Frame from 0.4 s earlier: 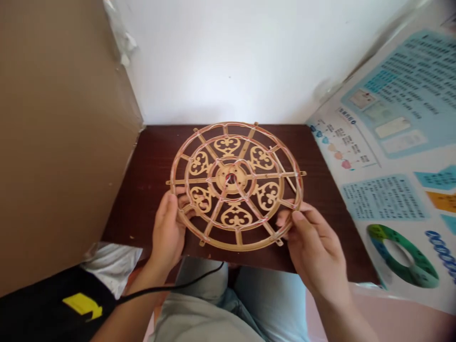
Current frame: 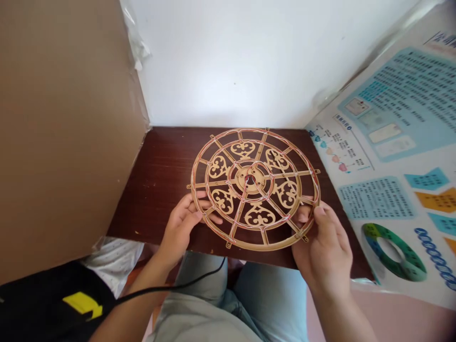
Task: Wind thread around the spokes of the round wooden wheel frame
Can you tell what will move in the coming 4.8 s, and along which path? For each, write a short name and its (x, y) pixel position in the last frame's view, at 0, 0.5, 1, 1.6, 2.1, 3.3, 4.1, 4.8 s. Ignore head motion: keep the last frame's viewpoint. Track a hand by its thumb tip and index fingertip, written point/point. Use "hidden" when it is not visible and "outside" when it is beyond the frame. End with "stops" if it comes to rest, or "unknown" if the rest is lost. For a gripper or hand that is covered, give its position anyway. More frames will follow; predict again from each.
round wooden wheel frame with red and white thread: (250, 180) (259, 184) (263, 186) (270, 188) stops
left hand: (206, 208)/(207, 195) (209, 209)/(211, 212) (213, 214)/(213, 218) (220, 227)/(218, 231) (217, 217)/(218, 230) (221, 213)/(216, 225) (220, 211)/(217, 218) (225, 219)/(219, 214)
right hand: (316, 202)/(304, 219) (327, 202)/(318, 224) (333, 206)/(323, 222) (339, 213)/(328, 209) (339, 212)/(328, 212) (358, 219)/(335, 209) (358, 223)/(335, 207) (362, 227)/(335, 209)

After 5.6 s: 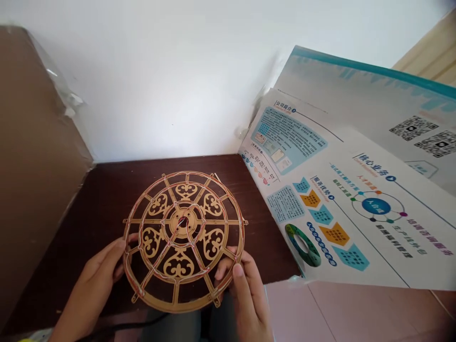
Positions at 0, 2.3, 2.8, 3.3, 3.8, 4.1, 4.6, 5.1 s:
round wooden wheel frame with red and white thread: (183, 222) hidden hidden (197, 242) (197, 245) (195, 245) (197, 245) (201, 245)
left hand: (135, 237)/(137, 243) (119, 236)/(109, 234) unknown

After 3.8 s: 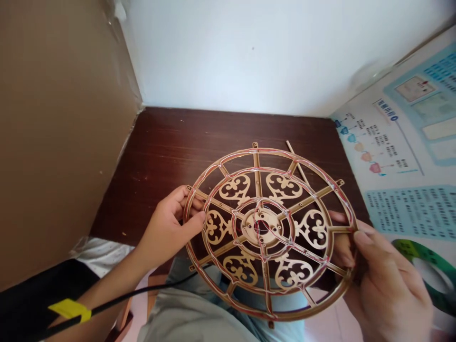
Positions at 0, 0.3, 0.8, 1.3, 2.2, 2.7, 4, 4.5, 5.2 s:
round wooden wheel frame with red and white thread: (261, 227) (259, 226) (262, 227) (268, 229) (279, 235) (284, 236) (281, 234) (279, 231) (276, 233)
left hand: (208, 214)/(205, 207) (208, 212)/(204, 206) (212, 213)/(201, 191) (211, 214)/(206, 190) (210, 220)/(216, 195) (210, 219)/(217, 195) (209, 215)/(212, 189) (210, 209)/(209, 189) (214, 208)/(209, 196)
right hand: (348, 226)/(326, 214) (347, 225)/(323, 213) (354, 226)/(329, 211) (364, 223)/(340, 212) (381, 226)/(351, 215) (388, 228)/(356, 216) (387, 230)/(351, 212) stops

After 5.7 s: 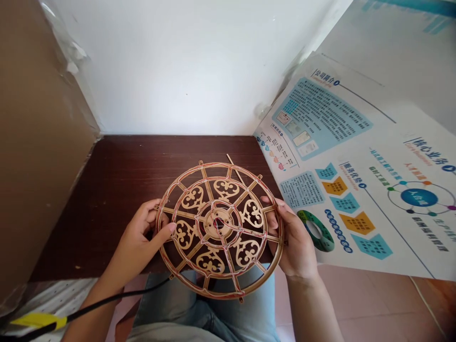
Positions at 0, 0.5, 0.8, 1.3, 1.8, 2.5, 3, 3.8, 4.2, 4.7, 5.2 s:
round wooden wheel frame with red and white thread: (219, 223) (218, 224) (218, 224) (217, 224) (217, 224) (216, 225) (217, 224) (217, 227) (215, 226) (214, 228) (201, 231)
left hand: (174, 221)/(166, 203) (175, 223)/(165, 200) (175, 225)/(164, 201) (175, 224)/(162, 200) (175, 225)/(161, 199) (175, 220)/(164, 199) (173, 219)/(165, 200) (174, 220)/(164, 200) (174, 220)/(165, 200) (171, 217)/(159, 196) (195, 215)/(196, 209)
right hand: (276, 203)/(263, 199) (276, 203)/(262, 199) (276, 204)/(262, 200) (275, 204)/(262, 202) (275, 204)/(263, 203) (276, 203)/(262, 201) (277, 206)/(263, 200) (275, 205)/(262, 201) (274, 205)/(261, 201) (270, 205)/(256, 202) (244, 214)/(241, 204)

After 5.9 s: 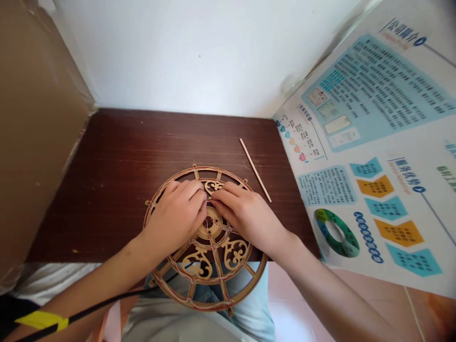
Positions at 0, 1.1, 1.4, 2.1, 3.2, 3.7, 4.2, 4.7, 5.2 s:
left hand: (203, 200)/(205, 203) (203, 216)/(211, 204) (203, 217)/(212, 205) (195, 231)/(206, 212) (157, 247)/(157, 222) (166, 252)/(161, 223) (164, 253)/(160, 228) (165, 250)/(160, 227) (134, 207)/(131, 211)
right hand: (213, 201)/(213, 206) (216, 210)/(207, 208) (216, 214)/(206, 211) (212, 220)/(201, 206) (206, 217)/(199, 204) (207, 216)/(200, 206) (208, 216)/(199, 206) (208, 216)/(199, 205) (229, 196)/(217, 186)

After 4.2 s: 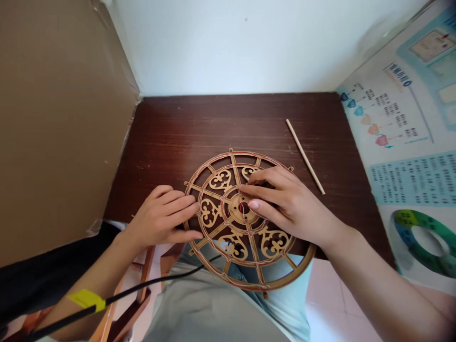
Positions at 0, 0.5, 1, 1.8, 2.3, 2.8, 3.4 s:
round wooden wheel frame with red and white thread: (244, 208) (244, 208) (245, 208) (246, 210) (252, 206) (254, 203) (258, 194)
left hand: (203, 230)/(199, 208) (203, 228)/(199, 208) (177, 187)/(175, 190) (193, 193)/(199, 180) (206, 194)/(218, 177) (225, 180)/(239, 164) (219, 168)/(234, 168)
right hand: (248, 202)/(237, 192) (248, 202)/(237, 191) (275, 183)/(258, 172) (320, 154)/(305, 158) (290, 163)/(284, 165) (287, 169)/(282, 165) (290, 171)/(280, 163)

